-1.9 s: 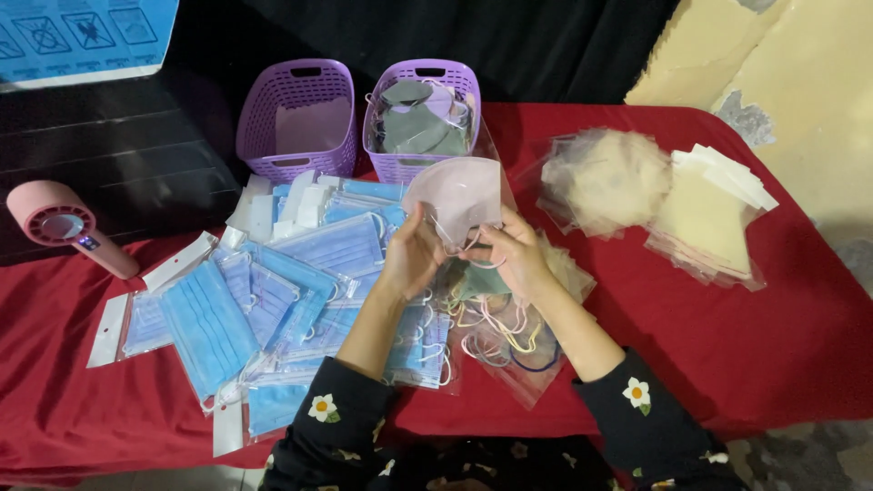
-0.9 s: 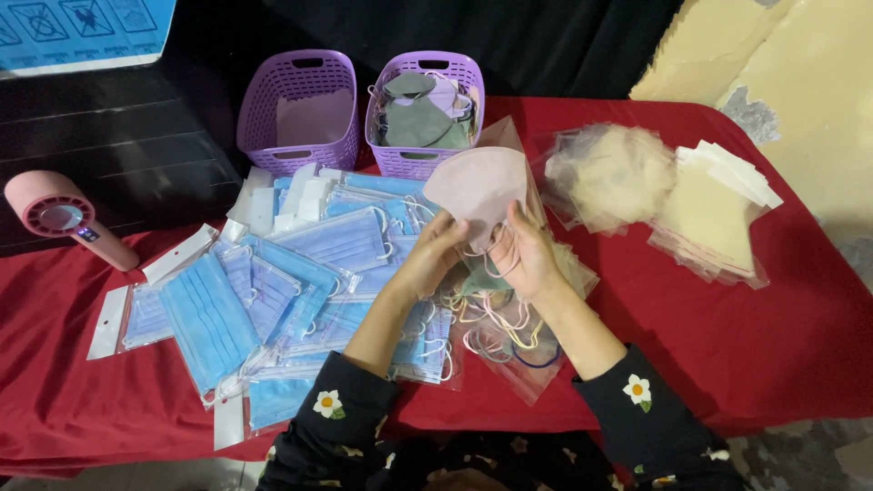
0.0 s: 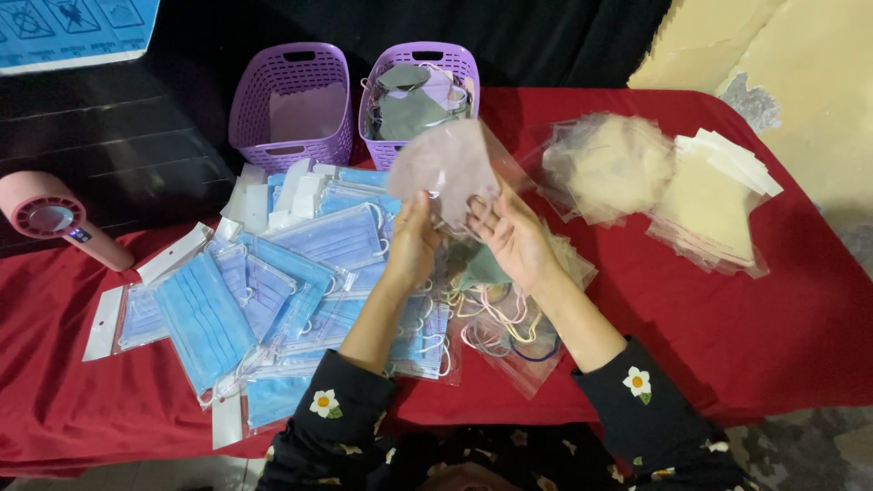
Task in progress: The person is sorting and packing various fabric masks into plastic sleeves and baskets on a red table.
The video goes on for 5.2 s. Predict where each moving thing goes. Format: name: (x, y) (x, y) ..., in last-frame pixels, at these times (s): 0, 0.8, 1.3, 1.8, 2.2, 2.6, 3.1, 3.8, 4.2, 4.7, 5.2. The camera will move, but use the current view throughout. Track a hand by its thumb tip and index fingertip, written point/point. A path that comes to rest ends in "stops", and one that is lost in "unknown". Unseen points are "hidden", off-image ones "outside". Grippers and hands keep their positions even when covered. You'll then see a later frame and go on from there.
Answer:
pink mask in clear sleeve: (447, 166) (501, 253) (511, 251) stops
grey fabric mask: (409, 115) (409, 115) (409, 115) (409, 112) (412, 112) (418, 111) (399, 90) (421, 49) (496, 40) (532, 184) (496, 213)
clear plastic sleeve: hidden hidden hidden hidden hidden hidden hidden (421, 19) (497, 74) (581, 168) (594, 170)
left hand: (422, 192)/(434, 202) (451, 196)/(442, 157) (452, 121)/(422, 130) (445, 120)/(415, 138) (445, 123)/(421, 145) (454, 121)/(414, 138) (417, 130)/(387, 104) outside (496, 5)/(499, 4) (558, 122)/(560, 126) (505, 217)/(497, 184)
right hand: (503, 188)/(495, 176) (468, 254)/(469, 217) (453, 236)/(454, 203) (488, 205)/(475, 197) (496, 201)/(484, 197) (487, 207)/(478, 204) (484, 209)/(476, 206) (483, 209)/(476, 203) (524, 181)/(532, 159) (632, 155)/(592, 130) (624, 169)/(635, 168)

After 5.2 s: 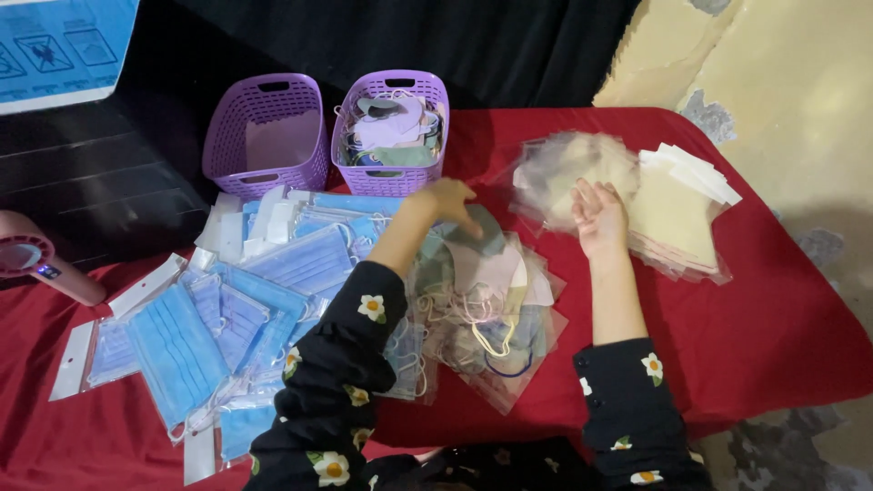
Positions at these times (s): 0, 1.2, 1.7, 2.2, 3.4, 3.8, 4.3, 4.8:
grey fabric mask: (473, 229) (464, 229) (464, 229) hidden (479, 225) (480, 225) (481, 219) (508, 188)
clear plastic sleeve: (566, 184) (470, 174) (462, 199) (462, 200) (372, 167) stops
left hand: (482, 233)/(473, 201) (448, 216)/(443, 213) (448, 212)/(439, 213) (480, 223)/(461, 200) (373, 193)/(368, 185) (374, 193)/(371, 185) (376, 194)/(374, 190) (393, 195)/(380, 183)
right hand: (594, 183)/(605, 181) (501, 207)/(494, 171) (483, 209)/(491, 181) (471, 236)/(455, 213) (485, 238)/(513, 234) (489, 237)/(512, 238) (501, 215)/(506, 200) (531, 177)/(533, 173)

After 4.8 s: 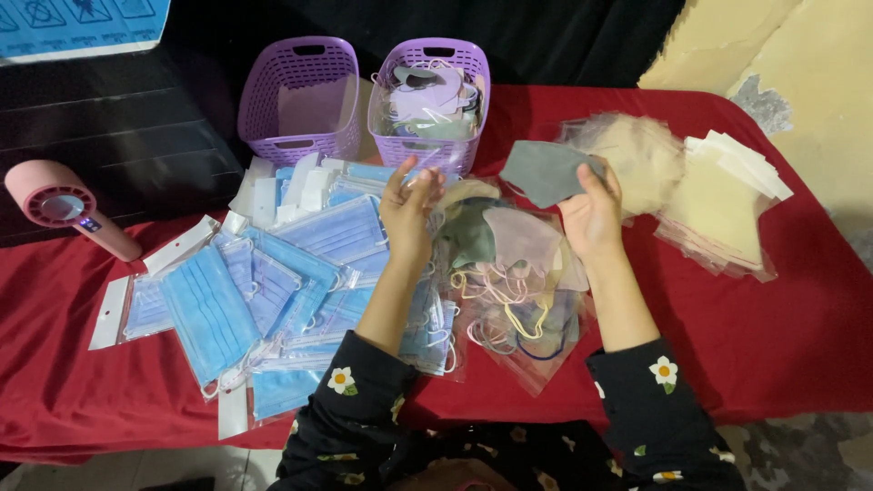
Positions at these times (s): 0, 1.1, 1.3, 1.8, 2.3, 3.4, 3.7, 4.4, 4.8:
grey fabric mask: (548, 172) (497, 198) (479, 179) (481, 186) (479, 190) (473, 185) (476, 183) stops
clear plastic sleeve: (409, 136) (480, 167) (451, 156) (450, 161) (464, 163) (469, 168) (473, 168) (482, 166) (484, 166)
left hand: (426, 173)/(413, 159) (466, 189)/(452, 167) (446, 180)/(429, 160) (448, 179)/(438, 157) (462, 181)/(456, 155) (458, 187)/(402, 135) (469, 192)/(415, 136) (484, 202)/(438, 138) (496, 204)/(472, 168)
right hand: (574, 161)/(577, 157) (517, 183)/(524, 189) (489, 205)/(494, 205) (496, 199)/(493, 210) (494, 198)/(488, 200) (492, 205)/(495, 209) (493, 203)/(496, 214) (496, 200)/(503, 223) (499, 201)/(504, 219)

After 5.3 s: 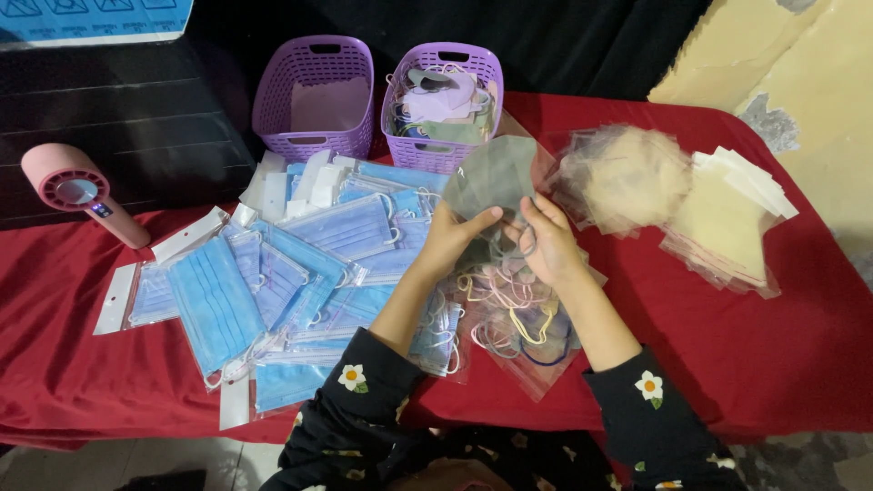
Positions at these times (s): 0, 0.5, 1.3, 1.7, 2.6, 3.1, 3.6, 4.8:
grey fabric mask: (495, 177) (500, 183) (502, 185) (505, 181) (451, 174) (484, 227) (480, 235) hidden
clear plastic sleeve: (499, 166) (501, 166) (507, 172) (512, 173) (459, 174) (488, 230) (484, 238) hidden
grey fabric mask: hidden hidden hidden hidden hidden hidden (442, 80) (501, 221)
left hand: (509, 208)/(495, 183) (514, 211)/(510, 194) (523, 228)/(516, 200) (518, 209)/(506, 203) (424, 169)/(415, 154) (461, 173)/(428, 130) (462, 92)/(435, 84) (459, 222)/(458, 196)
right hand: (523, 201)/(517, 196) (529, 197)/(519, 188) (526, 200)/(517, 189) (533, 201)/(522, 184) (577, 181)/(559, 168) (475, 248)/(479, 206) (470, 261)/(474, 223) (574, 196)/(582, 186)

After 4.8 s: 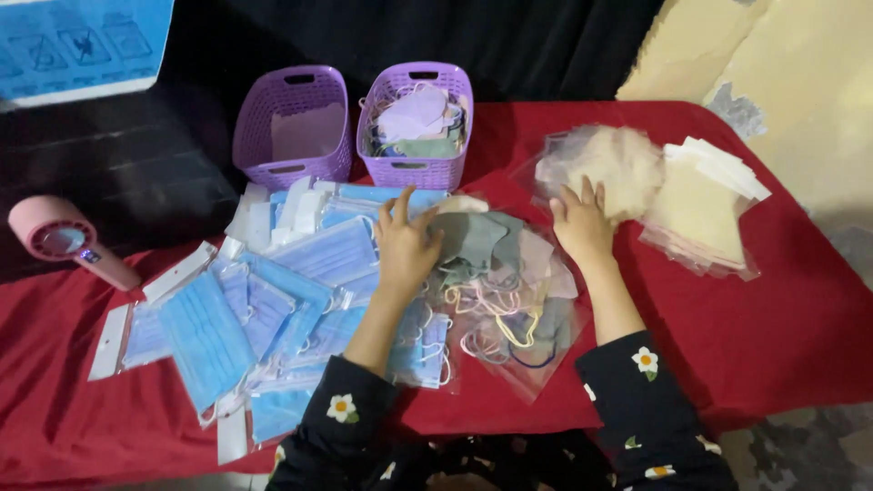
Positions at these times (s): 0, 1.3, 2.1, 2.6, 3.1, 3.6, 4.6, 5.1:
grey fabric mask: (477, 240) (477, 240) (477, 240) (477, 240) (470, 231) (479, 202) (459, 221) (454, 225)
clear plastic sleeve: (580, 170) (467, 170) (485, 170) (460, 200) (388, 212) (365, 209) (369, 209) (378, 202)
left hand: (438, 238)/(435, 213) (422, 213)/(391, 170) (428, 217)/(425, 180) (439, 224)/(427, 195) (400, 205)/(380, 190) (382, 197)/(380, 195) (380, 194)/(380, 195) (393, 196)/(396, 190)
right hand: (548, 201)/(556, 190) (467, 233)/(455, 211) (500, 204)/(496, 199) (495, 211)/(496, 209) (482, 244)/(496, 226) (500, 205)/(502, 195) (480, 216)/(479, 212) (474, 224)/(472, 222)

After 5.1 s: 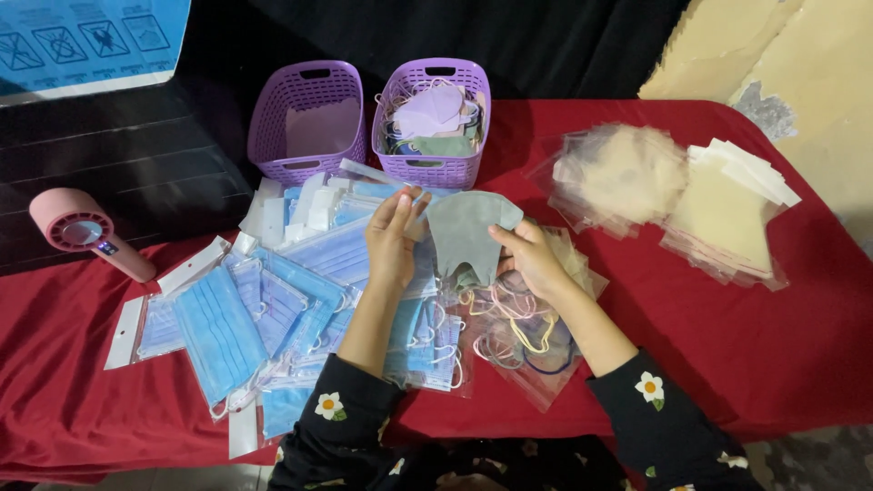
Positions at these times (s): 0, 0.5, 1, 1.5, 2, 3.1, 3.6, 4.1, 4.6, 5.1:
grey fabric mask: (469, 230) (473, 228) (468, 231) (460, 235) (460, 236) (467, 218) (465, 218) (470, 214) (480, 211) (456, 209)
clear plastic sleeve: (391, 202) (395, 209) (390, 200) (419, 203) (458, 222) (472, 207) (472, 205) (478, 201) (486, 202) (456, 215)
left hand: (406, 196)/(410, 191) (401, 197)/(403, 194) (408, 198)/(409, 195) (418, 203)/(426, 187) (453, 220)/(449, 190) (460, 226)/(462, 234) (463, 223)/(441, 179) (482, 234)/(477, 218) (470, 228)/(475, 226) (435, 212)/(403, 177)
right hand: (488, 227)/(486, 225) (489, 223)/(489, 218) (486, 228)/(484, 221) (479, 234)/(474, 238) (480, 226)/(476, 247) (495, 216)/(489, 220) (494, 220)/(486, 217) (492, 223)/(485, 219) (493, 221)/(488, 217) (570, 182)/(563, 171)

